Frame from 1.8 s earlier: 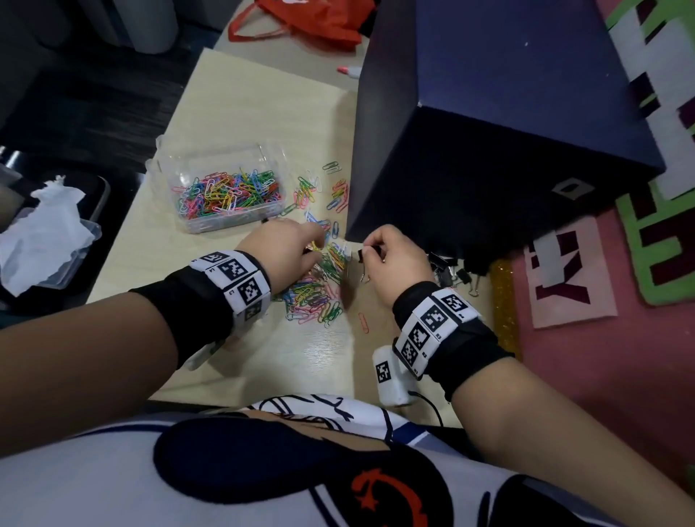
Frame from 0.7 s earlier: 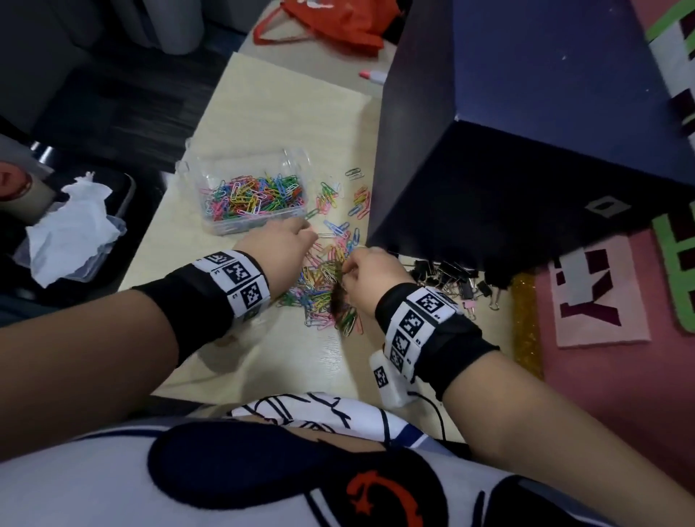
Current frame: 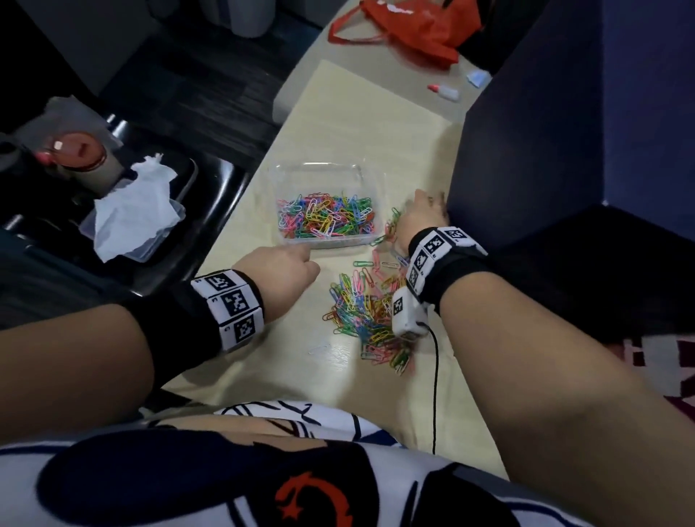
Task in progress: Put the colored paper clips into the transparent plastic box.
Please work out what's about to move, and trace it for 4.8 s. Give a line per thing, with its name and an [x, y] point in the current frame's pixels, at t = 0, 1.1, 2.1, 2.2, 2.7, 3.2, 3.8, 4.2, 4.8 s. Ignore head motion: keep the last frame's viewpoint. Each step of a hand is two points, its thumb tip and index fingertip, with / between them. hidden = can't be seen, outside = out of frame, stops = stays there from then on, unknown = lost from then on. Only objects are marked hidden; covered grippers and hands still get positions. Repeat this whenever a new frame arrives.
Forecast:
bunch of colored paper clips: [369, 310] [369, 310] [350, 310] [353, 319] [394, 356] [432, 392] [432, 392] [411, 372] [390, 356]
left hand: [295, 278]/[305, 274] [305, 288]/[315, 277] [337, 279]/[341, 265] [348, 281]/[351, 269] [397, 299]/[398, 290] [407, 296]/[423, 284] [339, 290]/[344, 268] [337, 320]/[343, 292] [329, 308]/[339, 272]
right hand: [401, 224]/[409, 202] [390, 232]/[414, 208] [369, 314]/[359, 289] [380, 309]/[373, 292] [422, 341]/[417, 312] [464, 354]/[459, 327] [441, 366]/[430, 318] [420, 369]/[424, 340] [400, 294]/[398, 261]

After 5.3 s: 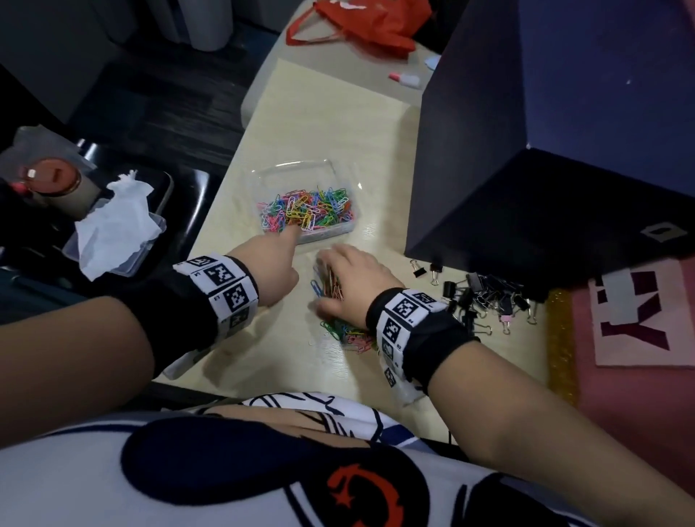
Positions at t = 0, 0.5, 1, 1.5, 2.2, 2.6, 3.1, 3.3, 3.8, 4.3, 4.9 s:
bunch of colored paper clips: [338, 304] [356, 309] [354, 295] [346, 241] [325, 215] [322, 217] hidden hidden hidden hidden hidden
bunch of colored paper clips: hidden hidden hidden [350, 299] [350, 299] [350, 299] [356, 317] [344, 311] [343, 262] [332, 214] [330, 218]
left hand: [289, 265]/[296, 234] [318, 338]/[346, 271] [334, 291]/[333, 275] [329, 248]/[330, 225] [308, 238]/[323, 215] [314, 267]/[321, 257] [331, 318]/[336, 283] [331, 301]/[330, 285] [327, 261]/[322, 253] [309, 224]/[314, 203] [294, 238]/[292, 224]
right hand: [317, 298]/[326, 253] [354, 327]/[390, 264] [365, 300]/[368, 282] [356, 253]/[363, 237] [359, 246]/[333, 216] [384, 261]/[367, 247] [360, 341]/[386, 292] [342, 334]/[353, 287] [353, 270]/[355, 251] [362, 214]/[349, 197] [398, 251]/[382, 240]

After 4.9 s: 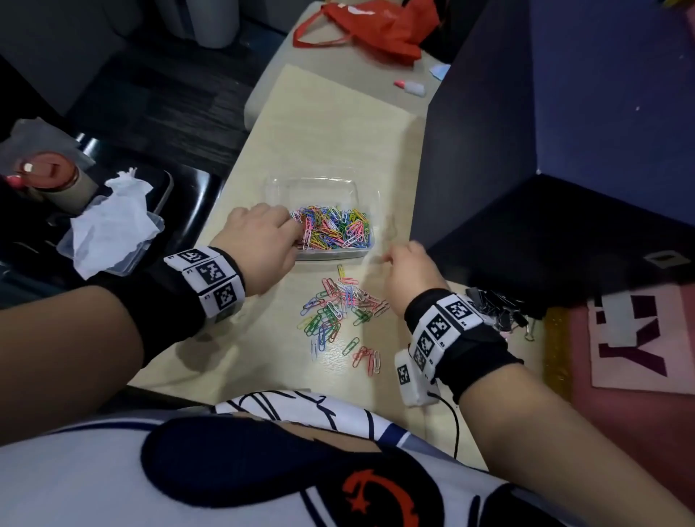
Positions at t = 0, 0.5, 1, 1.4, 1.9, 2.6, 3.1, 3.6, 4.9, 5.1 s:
bunch of colored paper clips: [340, 313] [346, 323] [340, 320] [324, 314] [342, 259] [329, 227] [326, 228] hidden hidden hidden
few colored paper clips: hidden hidden hidden hidden [340, 319] [340, 319] [340, 319] [334, 317] [326, 321] [349, 306]
left hand: [295, 247]/[294, 232] [321, 307]/[342, 285] [315, 314]/[320, 291] [298, 309]/[298, 300] [311, 267]/[308, 258] [304, 256]/[315, 238] [307, 312]/[318, 279] [302, 303]/[308, 300] [295, 305]/[291, 302] [294, 304]/[291, 301]
right hand: [399, 264]/[384, 252] [377, 322]/[375, 292] [362, 319]/[369, 296] [334, 321]/[332, 303] [357, 262]/[352, 252] [374, 262]/[348, 233] [364, 305]/[355, 291] [356, 315]/[347, 309] [352, 321]/[336, 311] [366, 303]/[349, 301]

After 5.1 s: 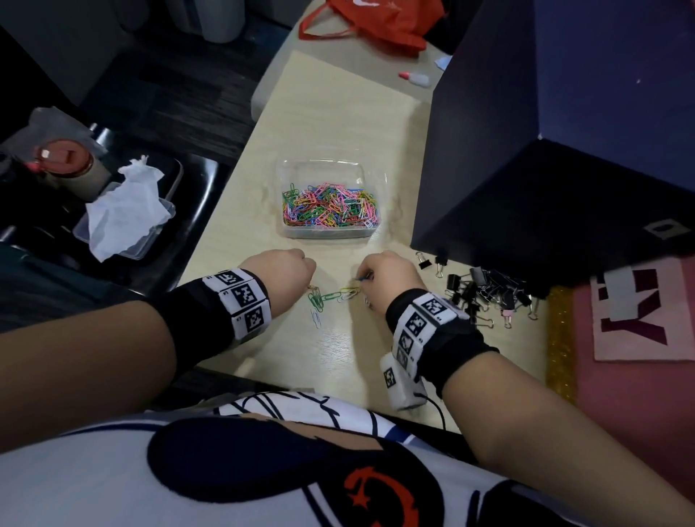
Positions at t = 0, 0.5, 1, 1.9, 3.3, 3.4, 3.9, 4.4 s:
few colored paper clips: [356, 283] [356, 204] hidden hidden hidden hidden hidden hidden
left hand: [303, 280]/[300, 278] [321, 208]/[322, 197] [305, 276]/[306, 274] [317, 201]/[320, 192] [284, 252]/[289, 255] [283, 256]/[289, 257] [317, 218]/[315, 217] [304, 233]/[298, 230]
right hand: [372, 279]/[356, 278] [365, 207]/[364, 184] [344, 297]/[331, 279] [355, 219]/[351, 208] [369, 242]/[366, 237] [356, 278]/[369, 277] [350, 285]/[348, 274] [367, 285]/[371, 290]

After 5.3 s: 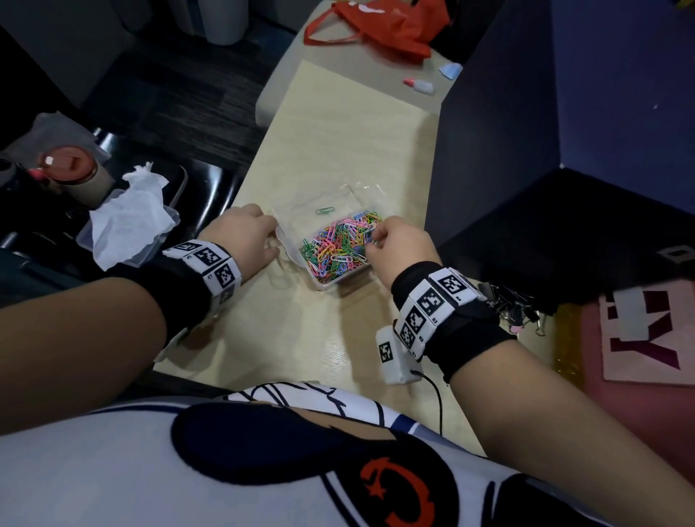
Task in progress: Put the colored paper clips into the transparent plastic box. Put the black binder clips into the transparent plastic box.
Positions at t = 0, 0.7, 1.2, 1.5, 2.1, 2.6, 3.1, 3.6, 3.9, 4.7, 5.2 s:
transparent plastic box: [331, 237] [328, 256] [328, 260] [341, 258] [350, 261] [354, 265] [360, 265] [347, 265] [349, 227] [363, 235] [369, 231]
bunch of black binder clips: [513, 308] [513, 308] [513, 308] [513, 308] [513, 308] [513, 308] [513, 308] [506, 304] [478, 305] [440, 323] [428, 329]
left hand: [277, 249]/[270, 233] [287, 225]/[278, 227] [288, 232]/[279, 235] [287, 241]/[279, 245] [342, 272]/[333, 226] [344, 271]/[330, 229] [350, 267]/[357, 252] [295, 233]/[313, 216] [302, 226]/[302, 207] [351, 270]/[335, 256] [390, 339]/[397, 304]
right hand: [372, 238]/[371, 237] [335, 214]/[327, 214] [324, 230]/[327, 230] [375, 238]/[380, 242] [396, 281]/[377, 267] [400, 304]/[396, 248] [380, 281]/[380, 277] [432, 296]/[460, 274] [418, 310]/[430, 288] [438, 305]/[466, 286] [435, 328]/[431, 298]

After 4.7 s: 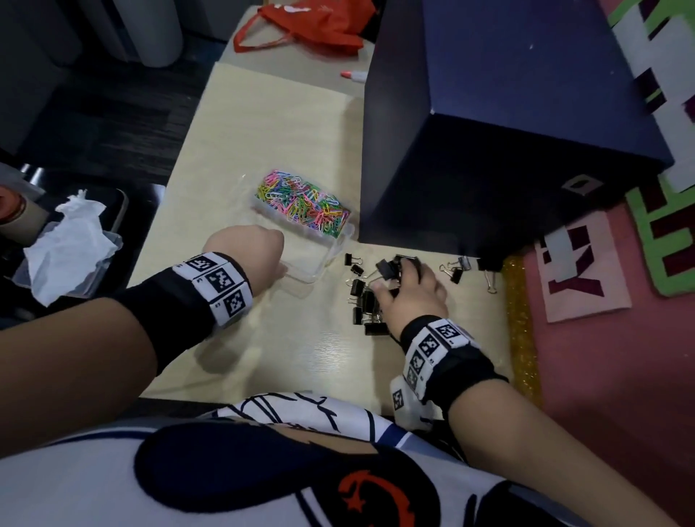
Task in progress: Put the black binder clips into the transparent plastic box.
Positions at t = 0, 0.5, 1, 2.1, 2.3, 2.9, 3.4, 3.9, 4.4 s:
bunch of black binder clips: [380, 296] [365, 303] [360, 292] hidden hidden [361, 299] [361, 299] [368, 301] [364, 294]
black binder clip: hidden [330, 313] [329, 309] hidden hidden [296, 252] stops
left hand: [282, 258]/[265, 247] [333, 321]/[337, 285] [324, 304]/[327, 290] [261, 249]/[257, 207] [260, 249]/[258, 210] [266, 246]/[253, 217] [329, 283]/[330, 261] [313, 296]/[319, 284] [300, 293]/[311, 281]
right hand: [379, 280]/[407, 257] [379, 302]/[372, 274] [382, 280]/[377, 266] [273, 255]/[268, 232] [282, 256]/[272, 231] [351, 226]/[342, 223] [441, 274]/[472, 260] [384, 298]/[389, 272] [379, 284]/[385, 266]

